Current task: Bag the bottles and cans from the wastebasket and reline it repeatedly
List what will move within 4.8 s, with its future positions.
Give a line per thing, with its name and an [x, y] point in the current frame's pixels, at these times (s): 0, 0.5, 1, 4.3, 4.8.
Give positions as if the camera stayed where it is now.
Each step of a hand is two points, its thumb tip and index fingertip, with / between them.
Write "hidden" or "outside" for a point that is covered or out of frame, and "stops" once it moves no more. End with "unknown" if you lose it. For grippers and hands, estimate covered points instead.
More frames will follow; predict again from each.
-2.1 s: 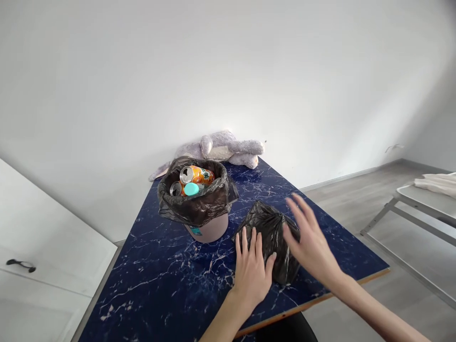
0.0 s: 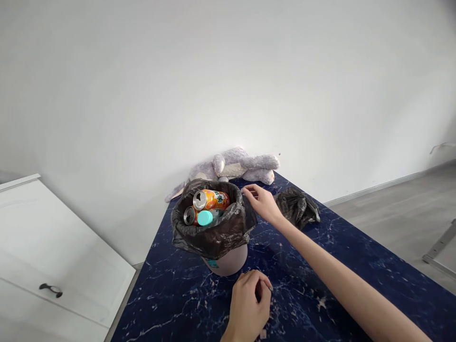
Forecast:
small gray wastebasket: [222, 247] [221, 248] [220, 247] [235, 241] [235, 241]
right hand: [245, 189]/[243, 190] [232, 193]/[233, 184] [233, 195]/[231, 185] [307, 147]/[320, 155] [289, 150]/[282, 159]

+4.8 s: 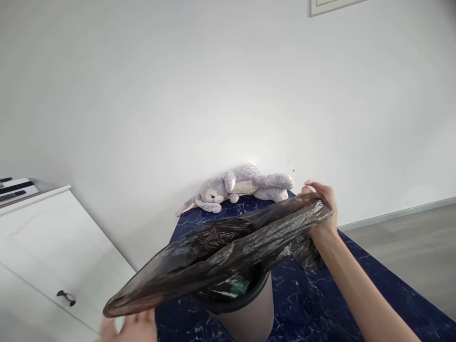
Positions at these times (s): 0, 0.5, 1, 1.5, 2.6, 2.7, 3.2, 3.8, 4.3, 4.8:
black trash bag filled with cans and bottles: [227, 256] [232, 252] [232, 262] [241, 266] [239, 268] [239, 268] [243, 259] [245, 259] [239, 280] [240, 274]
right hand: [310, 183]/[302, 191] [274, 249]/[252, 220] [280, 195]/[270, 201] [244, 285]/[234, 225] [264, 209]/[248, 225] [264, 206]/[248, 222] [249, 224]/[240, 239] [236, 236]/[226, 258] [242, 256]/[239, 283] [268, 247]/[252, 256]

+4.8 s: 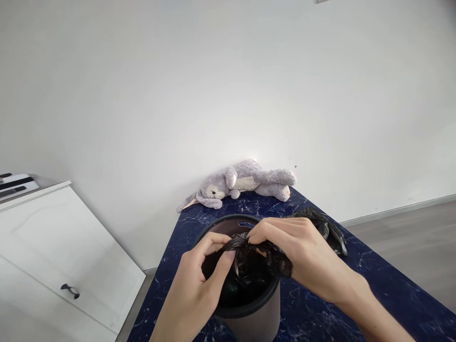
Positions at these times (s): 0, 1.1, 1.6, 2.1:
black trash bag filled with cans and bottles: [244, 269] [234, 267] [239, 264] [242, 274]
left hand: [235, 247]/[238, 247] [215, 220]/[212, 238] [195, 230]/[190, 247] [219, 241]/[216, 227]
right hand: [272, 241]/[256, 251] [260, 253]/[248, 255] [270, 248]/[266, 248] [269, 250]/[265, 245]

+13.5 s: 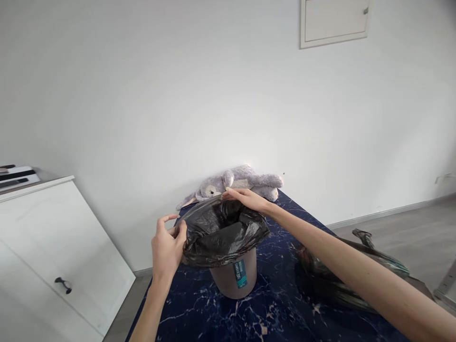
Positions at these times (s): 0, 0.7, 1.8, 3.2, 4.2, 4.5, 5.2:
small gray wastebasket: [232, 261] [233, 261] [261, 229] [291, 203] [295, 203] stops
empty black trash bag: [224, 232] [229, 233] [259, 206] [290, 186] [298, 187] stops
left hand: [187, 221]/[180, 219] [202, 246]/[187, 228] [223, 283]/[212, 255] [221, 278]/[215, 257] [238, 247]/[236, 240] stops
right hand: [227, 189]/[221, 199] [247, 237]/[246, 195] [260, 218]/[261, 215] [294, 192]/[292, 187] [239, 254]/[236, 238] stops

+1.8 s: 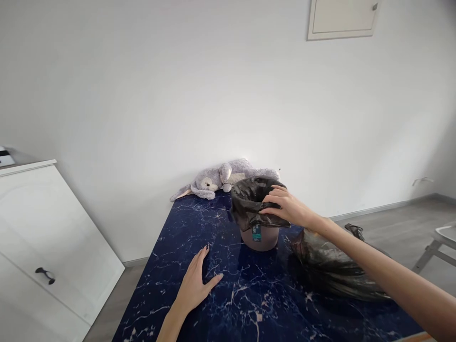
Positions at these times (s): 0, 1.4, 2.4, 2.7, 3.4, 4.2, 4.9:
small gray wastebasket: [258, 222] [287, 198] [291, 198] stops
empty black trash bag: [258, 199] [288, 181] [295, 182] stops
left hand: [218, 274]/[207, 246] [216, 269]/[210, 249] [234, 239]/[232, 232] [236, 240]/[233, 231] [237, 241]/[232, 231] [231, 239]/[228, 229] [235, 241]/[232, 231]
right hand: [261, 210]/[261, 208] [293, 186]/[290, 182] [235, 246]/[232, 231] [235, 248]/[232, 231] [235, 248]/[231, 230] [239, 253]/[232, 233] [239, 251]/[231, 234]

